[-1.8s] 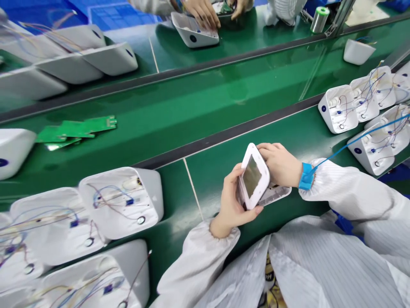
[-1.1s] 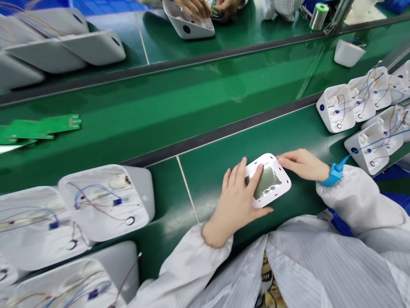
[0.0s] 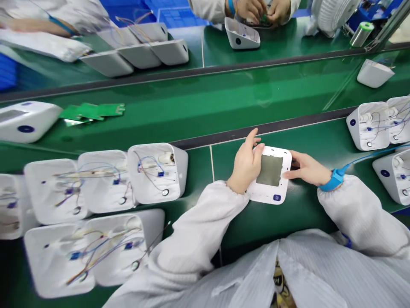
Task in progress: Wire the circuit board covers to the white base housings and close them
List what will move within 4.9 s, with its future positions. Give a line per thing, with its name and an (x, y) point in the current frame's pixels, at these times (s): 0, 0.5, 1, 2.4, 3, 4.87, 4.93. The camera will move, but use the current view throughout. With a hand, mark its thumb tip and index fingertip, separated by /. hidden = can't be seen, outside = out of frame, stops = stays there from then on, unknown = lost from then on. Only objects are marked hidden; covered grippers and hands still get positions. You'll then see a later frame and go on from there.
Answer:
white display cover with circuit board: hidden hidden (235, 234) (201, 219) hidden hidden hidden
white wired base housing: (270, 182) hidden hidden (149, 251) hidden hidden hidden
left hand: (260, 145)/(256, 131) (269, 155)/(256, 143) (294, 202)/(278, 157) (287, 197)/(270, 163) (286, 197)/(271, 163) (216, 163)/(247, 155) (214, 163)/(246, 155)
right hand: (282, 177)/(275, 155) (283, 148)/(284, 153) (295, 172)/(296, 151) (269, 198)/(256, 171) (254, 177)/(245, 150) (258, 212)/(263, 148) (257, 212)/(262, 149)

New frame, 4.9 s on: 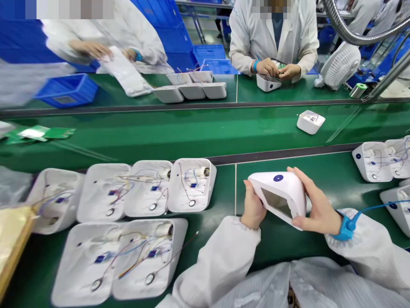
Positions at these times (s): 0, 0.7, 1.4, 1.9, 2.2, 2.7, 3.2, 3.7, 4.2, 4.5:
white display cover with circuit board: (275, 202) (241, 160) (107, 112) stops
white wired base housing: (282, 185) (251, 171) (121, 126) stops
left hand: (244, 178)/(268, 174) (260, 174)/(263, 168) (293, 204)/(294, 198) stops
right hand: (289, 222)/(293, 169) (295, 141)/(286, 141) (272, 163)/(270, 165) (268, 166)/(267, 169) stops

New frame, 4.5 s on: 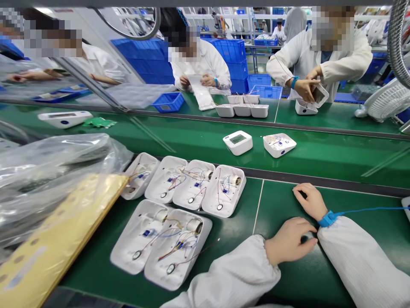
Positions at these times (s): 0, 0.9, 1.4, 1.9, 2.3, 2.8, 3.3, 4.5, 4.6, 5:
white wired base housing: (279, 145) (279, 145) (279, 145) (279, 145) (279, 145) (278, 142) (276, 139) (325, 238) (324, 236) (323, 235)
white display cover with circuit board: hidden hidden hidden hidden outside outside outside outside outside (386, 152)
left hand: (316, 242)/(318, 236) (317, 243)/(319, 235) (317, 243)/(319, 236) (316, 242)/(319, 236) (300, 185)/(303, 185) unknown
right hand: (296, 191)/(293, 193) (295, 190)/(293, 193) (295, 191)/(293, 193) (295, 190)/(293, 193) (297, 188)/(295, 191) (296, 187)/(293, 191) (309, 177)/(305, 172) (362, 158)/(365, 159) unknown

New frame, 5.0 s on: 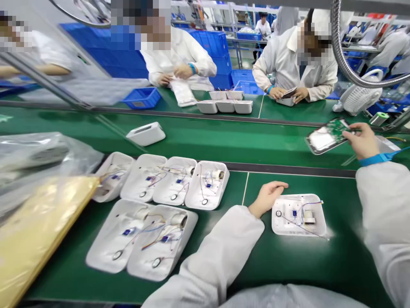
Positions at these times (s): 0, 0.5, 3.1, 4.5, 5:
white display cover with circuit board: (329, 136) (254, 207) hidden (222, 227) (257, 211)
left hand: (283, 187)/(288, 186) (232, 199)/(271, 191) unknown
right hand: (342, 133)/(347, 129) (282, 179)/(282, 169) (286, 204)/(286, 212) unknown

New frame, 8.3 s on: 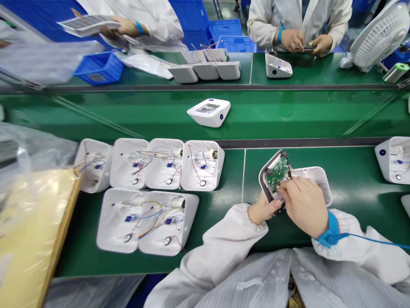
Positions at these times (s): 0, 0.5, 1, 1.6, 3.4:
white wired base housing: (310, 186) (310, 186) (310, 186) (312, 213) (304, 191)
white display cover with circuit board: (275, 178) (276, 181) (281, 184) (309, 202) hidden
left hand: (280, 202)/(287, 182) (279, 202)/(288, 178) (284, 204)/(292, 183) (291, 197)/(311, 204) unknown
right hand: (282, 187)/(282, 193) (281, 185)/(273, 177) (282, 186)/(279, 167) (305, 168)/(297, 161) (295, 171)/(294, 174)

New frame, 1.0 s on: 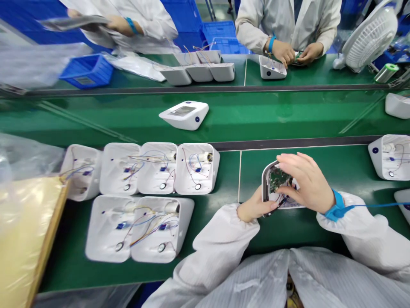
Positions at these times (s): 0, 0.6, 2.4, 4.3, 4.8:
white wired base housing: (295, 190) (307, 213) (299, 191) stops
white display cover with circuit board: (277, 185) (304, 202) hidden (284, 171) (291, 174)
left hand: (279, 205)/(287, 183) (286, 197)/(306, 204) unknown
right hand: (278, 187)/(274, 168) (299, 167)/(292, 161) (290, 171)/(290, 174) (290, 184)/(288, 184) (300, 180)/(294, 183)

